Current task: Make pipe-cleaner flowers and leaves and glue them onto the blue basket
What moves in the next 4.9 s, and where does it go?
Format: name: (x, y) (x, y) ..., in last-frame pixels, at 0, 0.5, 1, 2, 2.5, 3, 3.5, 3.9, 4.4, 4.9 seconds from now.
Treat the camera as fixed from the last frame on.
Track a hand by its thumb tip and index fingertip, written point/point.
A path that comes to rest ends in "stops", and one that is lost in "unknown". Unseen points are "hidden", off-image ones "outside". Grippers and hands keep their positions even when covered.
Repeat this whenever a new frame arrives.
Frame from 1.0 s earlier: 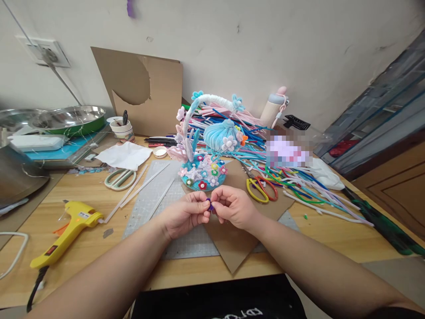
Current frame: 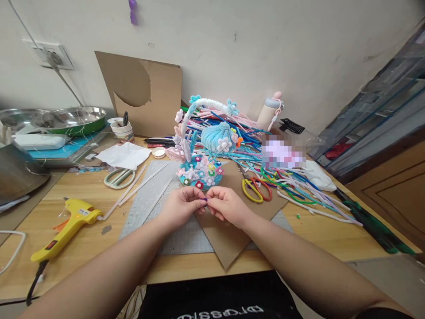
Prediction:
small purple pipe-cleaner flower: (206, 201) (205, 193) (204, 190) (205, 192) (205, 193) (206, 197) (206, 194) stops
left hand: (211, 202)/(206, 201) (205, 192)/(204, 193) (207, 194)/(200, 194) (209, 193)/(205, 195) (204, 192)/(199, 198) (206, 195)/(202, 200) (207, 193)/(202, 198) (204, 194)/(205, 195) (203, 199)/(210, 199) (205, 195)/(205, 190)
right hand: (206, 201)/(209, 204) (205, 194)/(208, 198) (206, 193)/(207, 193) (209, 193)/(210, 195) (207, 191)/(209, 196) (205, 195)/(208, 199) (205, 195)/(207, 197) (207, 193)/(208, 192) (208, 194)/(208, 190) (210, 188)/(213, 191)

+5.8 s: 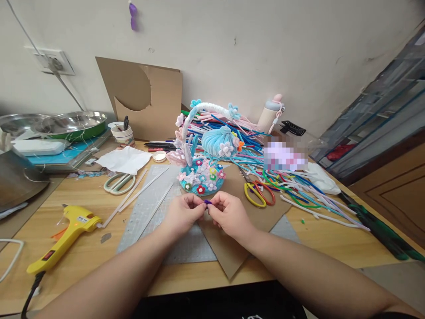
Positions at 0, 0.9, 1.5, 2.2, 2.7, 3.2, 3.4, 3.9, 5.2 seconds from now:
left hand: (209, 205)/(205, 210) (209, 205)/(205, 206) (211, 205)/(206, 203) (209, 208)/(205, 210) (209, 201)/(203, 201) (209, 207)/(207, 209) (209, 208)/(207, 210) (210, 204)/(204, 208) (207, 206)/(204, 209)

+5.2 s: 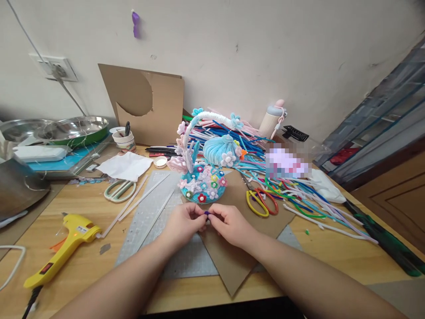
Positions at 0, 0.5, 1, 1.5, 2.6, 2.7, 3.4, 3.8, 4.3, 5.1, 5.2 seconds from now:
small purple pipe-cleaner flower: (207, 214) (207, 217) (208, 211) (209, 210) (208, 214) (208, 214) (208, 208) (208, 210) (208, 212) (213, 222) (213, 220)
long white pipe cleaner: (328, 226) (328, 226) (328, 226) (328, 226) (328, 226) (328, 226) (328, 226) (328, 226) (328, 226) (328, 226) (340, 225)
left hand: (209, 217)/(205, 219) (205, 222)/(205, 226) (207, 215)/(204, 219) (211, 212)/(206, 216) (210, 218)/(206, 221) (209, 219)/(206, 223) (208, 206)/(205, 212) (211, 212)/(205, 214) (211, 216)/(205, 217) (212, 221)/(209, 229) (211, 220)/(209, 228)
right hand: (209, 216)/(210, 225) (209, 221)/(215, 229) (209, 216)/(208, 220) (210, 214)/(210, 220) (209, 217)/(210, 227) (209, 218)/(211, 228) (209, 213)/(210, 217) (208, 214)/(211, 222) (210, 216)/(212, 225) (276, 207)/(278, 218) (291, 206)/(290, 211)

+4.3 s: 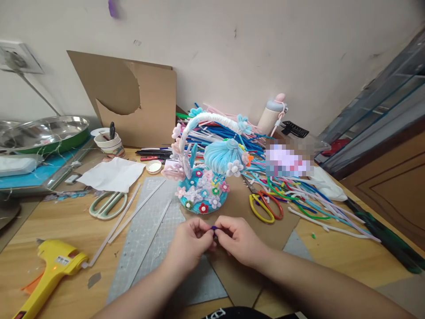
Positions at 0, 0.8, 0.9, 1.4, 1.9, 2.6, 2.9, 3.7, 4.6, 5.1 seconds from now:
small purple pipe-cleaner flower: (214, 229) (218, 240) (218, 237) stops
long white pipe cleaner: (334, 229) (334, 229) (357, 232) (345, 229) (258, 240) (282, 238) (302, 235) (300, 247) (265, 243) (267, 244)
tiny white scrap: hidden hidden hidden hidden hidden (247, 238) (247, 238) (236, 212) (234, 206) (234, 206)
left hand: (217, 232)/(210, 233) (218, 236)/(215, 246) (217, 235)/(214, 244) (200, 215)/(198, 216) (220, 237)/(221, 242) (250, 275)/(254, 251) (240, 255)/(242, 267) (234, 263)/(233, 269) (217, 238)/(219, 245) (224, 239)/(219, 241)
right hand: (215, 231)/(219, 242) (292, 224)/(294, 234) (303, 215)/(300, 219) (296, 215)/(295, 218) (229, 239)/(227, 244) (312, 208)/(313, 228) (325, 195)/(301, 229) (238, 211)/(237, 212) (227, 235)/(226, 241) (230, 237)/(229, 242)

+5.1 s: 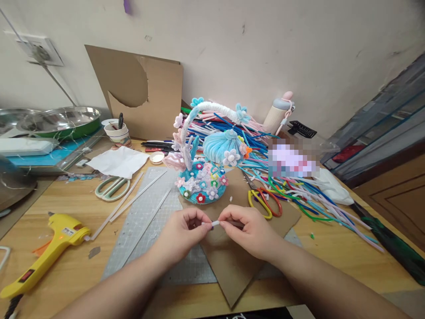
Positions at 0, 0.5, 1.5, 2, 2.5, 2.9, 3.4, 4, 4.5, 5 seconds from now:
long white pipe cleaner: (256, 230) (239, 243) (235, 240) (234, 236) (224, 230) (226, 235) outside outside outside hidden
left hand: (215, 224)/(211, 227) (211, 225)/(211, 229) (207, 222)/(207, 226) (211, 225)/(210, 229) (216, 238)/(217, 243) (211, 233)/(213, 235) outside unknown
right hand: (222, 224)/(220, 229) (218, 247)/(216, 254) (219, 244)/(217, 250) (218, 237)/(223, 250) (223, 228)/(220, 229) (221, 239)/(222, 251) outside unknown

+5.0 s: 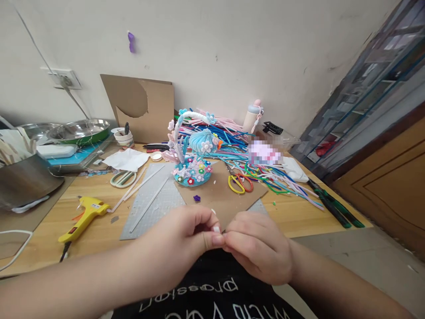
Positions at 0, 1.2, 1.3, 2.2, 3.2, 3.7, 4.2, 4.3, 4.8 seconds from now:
long white pipe cleaner: (216, 223) (173, 200) (141, 216) (167, 182) (136, 250) (168, 173) (192, 199) (219, 188) (268, 188)
left hand: (224, 235)/(218, 246) (201, 188)/(199, 195) (205, 183)/(197, 192) (196, 218)/(193, 223) (193, 210)/(193, 216) (192, 204)/(198, 200) (208, 212)/(208, 215) (211, 210)/(209, 212) (233, 193)/(229, 193)
right hand: (230, 248)/(218, 251) (200, 192)/(204, 196) (203, 188)/(201, 192) (194, 224)/(198, 223) (193, 214)/(195, 217) (201, 213)/(202, 215) (207, 211)/(208, 211) (210, 209)/(211, 211) (234, 190)/(234, 190)

